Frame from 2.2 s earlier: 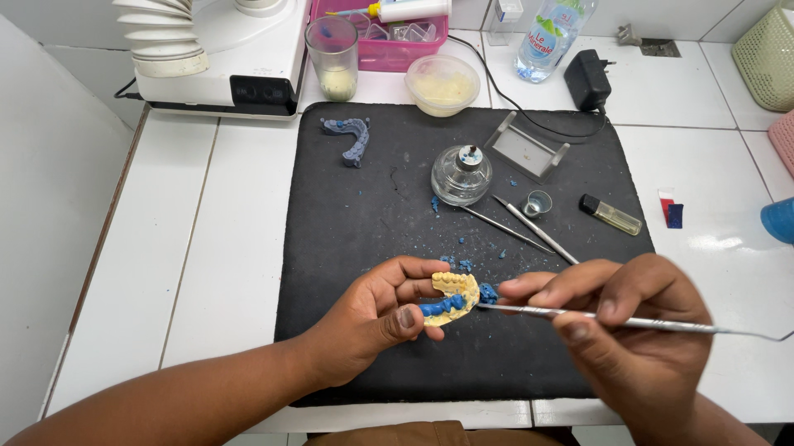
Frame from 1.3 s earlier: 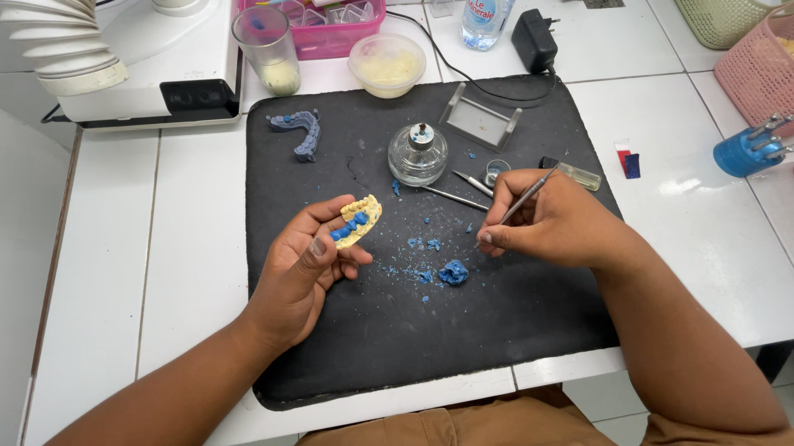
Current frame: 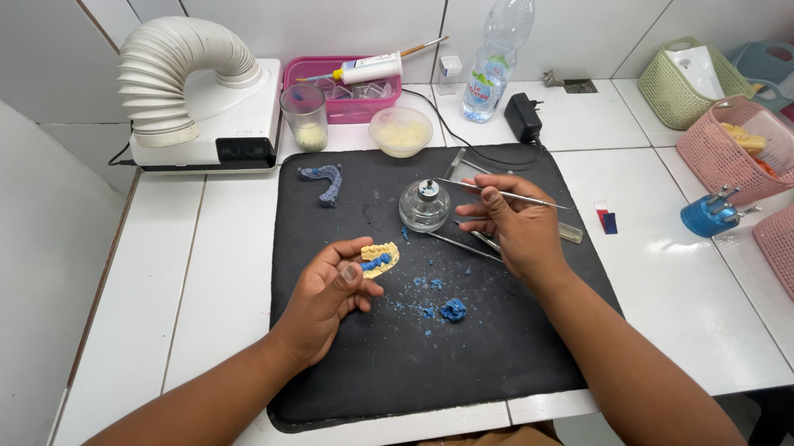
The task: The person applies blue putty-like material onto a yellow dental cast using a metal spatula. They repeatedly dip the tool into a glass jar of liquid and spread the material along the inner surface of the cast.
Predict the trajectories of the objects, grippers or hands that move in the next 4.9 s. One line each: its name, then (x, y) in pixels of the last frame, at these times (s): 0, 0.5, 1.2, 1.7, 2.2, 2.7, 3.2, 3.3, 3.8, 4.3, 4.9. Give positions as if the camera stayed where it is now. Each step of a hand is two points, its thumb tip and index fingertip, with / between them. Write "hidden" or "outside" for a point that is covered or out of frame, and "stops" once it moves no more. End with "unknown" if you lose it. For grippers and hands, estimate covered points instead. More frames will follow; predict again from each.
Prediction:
yellow dental cast with blue wax: (378, 259) (384, 262) (406, 281) (410, 294) (411, 296) stops
metal spatula with hooked end: (502, 193) (496, 199) (503, 247) (521, 302) (524, 308) (523, 309) (525, 311) stops
left hand: (354, 261)/(370, 246) (363, 263)/(374, 248) (383, 295)/(397, 262) (387, 306)/(404, 274) (389, 306)/(405, 274) stops
right hand: (489, 191)/(477, 181) (481, 194)/(467, 178) (487, 248)/(487, 240) (462, 310)/(479, 303) (460, 315)/(477, 308) (460, 317)/(478, 308) (462, 320)/(479, 310) (462, 320)/(480, 311) (463, 326)/(481, 318) stops

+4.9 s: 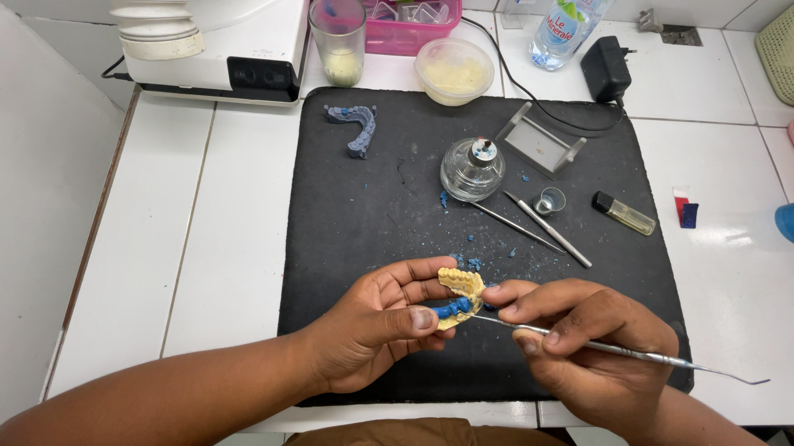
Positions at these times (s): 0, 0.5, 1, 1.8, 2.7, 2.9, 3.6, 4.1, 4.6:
yellow dental cast with blue wax: (460, 297) (457, 289) (427, 249) (428, 250) (439, 259) (438, 258) (443, 260) (453, 287) (456, 289)
metal spatula with hooked end: (618, 349) (649, 309) (587, 243) (617, 246) (574, 186) (571, 188) (609, 246) (605, 334) (601, 349)
lump of blue wax: (489, 306) (489, 306) (489, 306) (507, 297) (499, 329) stops
left hand: (434, 309)/(452, 267) (433, 305)/(446, 256) (415, 272)/(411, 213) (414, 273)/(410, 215) (423, 283)/(417, 224) (425, 286)/(418, 225) (420, 273)/(430, 233) (422, 291)/(446, 259) (423, 295)/(448, 261)
right hand: (524, 344)/(552, 345) (573, 309)/(604, 304) (532, 274)/(550, 270) (554, 274)/(577, 269) (526, 169)/(526, 145) (525, 172)/(523, 145) (570, 243)/(567, 227) (531, 325)/(537, 315) (518, 327)/(526, 324)

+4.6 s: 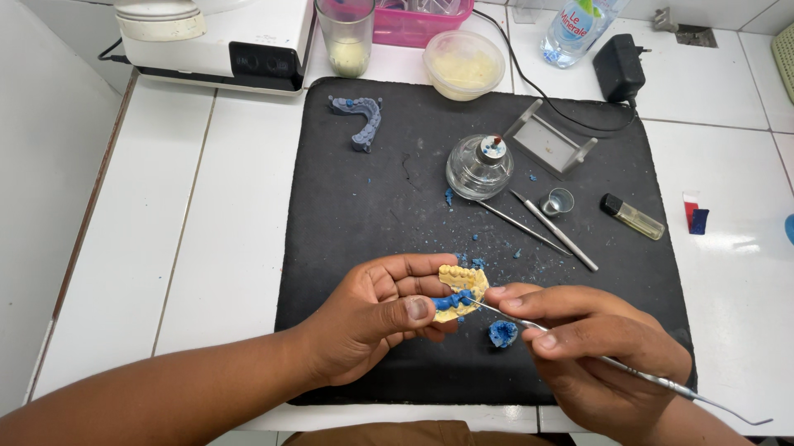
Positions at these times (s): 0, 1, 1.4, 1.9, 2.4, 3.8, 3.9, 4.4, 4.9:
yellow dental cast with blue wax: (462, 292) (463, 294) (463, 294) (463, 294) (464, 295) (463, 296) (462, 295) (449, 286) (438, 291)
metal spatula with hooked end: (614, 363) (616, 365) (614, 363) (613, 363) (614, 364) (614, 368) (617, 365) (636, 335) (626, 298)
left hand: (429, 299)/(453, 264) (431, 301)/(455, 264) (431, 302)/(454, 263) (432, 300)/(454, 263) (432, 302)/(456, 265) (430, 303)/(455, 266) (430, 303)/(452, 263) (426, 333)/(432, 237) (429, 341)/(414, 249)
right hand: (527, 336)/(536, 334) (531, 337)/(533, 337) (531, 337)/(534, 337) (532, 338)/(536, 335) (538, 344)/(537, 337) (539, 346)/(541, 340) (541, 338)/(540, 338) (577, 321)/(583, 302) (556, 288)/(556, 269)

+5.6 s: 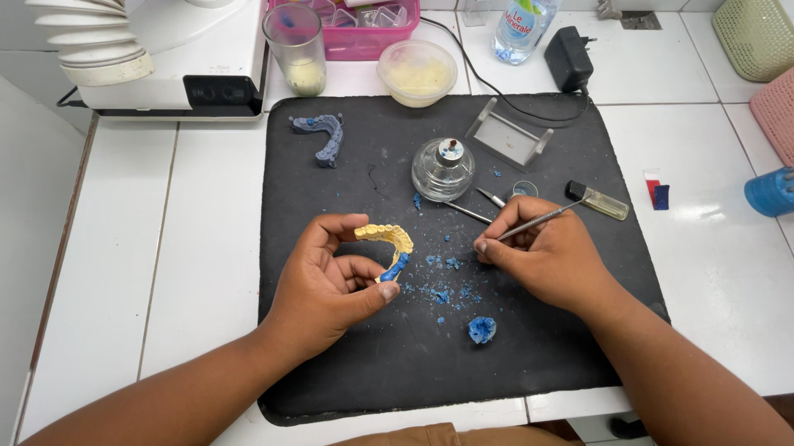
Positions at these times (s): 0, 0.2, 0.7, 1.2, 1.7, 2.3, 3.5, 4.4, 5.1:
metal spatula with hooked end: (527, 225) (528, 225) (520, 229) (531, 218) (533, 218) (519, 221) (518, 223) (514, 227) (508, 232)
right hand: (482, 244)/(491, 241) (479, 246)/(489, 245) (476, 249)/(486, 249) (485, 243)/(498, 238) (489, 241)/(501, 237) (475, 234)/(481, 233) (472, 236)/(480, 232) (469, 238)/(477, 238) (466, 243)/(471, 243)

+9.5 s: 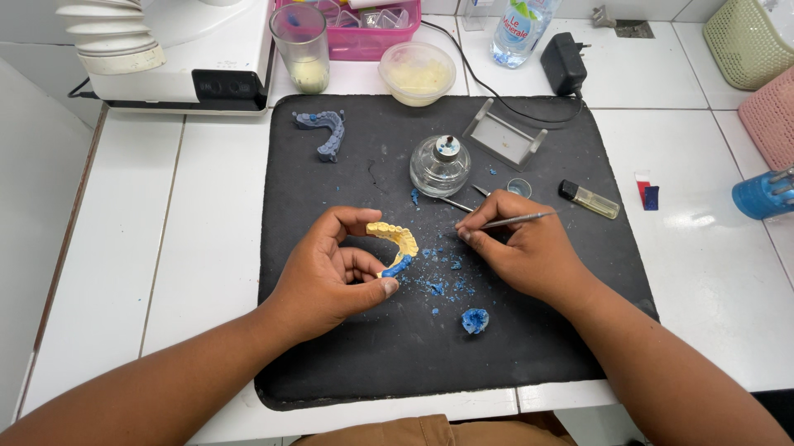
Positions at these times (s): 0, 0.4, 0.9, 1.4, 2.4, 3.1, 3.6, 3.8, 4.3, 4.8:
metal spatula with hooked end: (505, 223) (512, 215) (511, 217) (507, 222) (500, 215) (500, 230) (527, 204) (553, 176) (528, 158) (527, 163)
right hand: (468, 233)/(473, 231) (471, 228)/(478, 223) (473, 226)/(479, 224) (465, 233)/(471, 231) (460, 221)/(461, 219) (462, 241)/(465, 238) (475, 215)/(481, 208) (496, 172)/(507, 165) (491, 149)/(488, 136) (485, 154)/(482, 141)

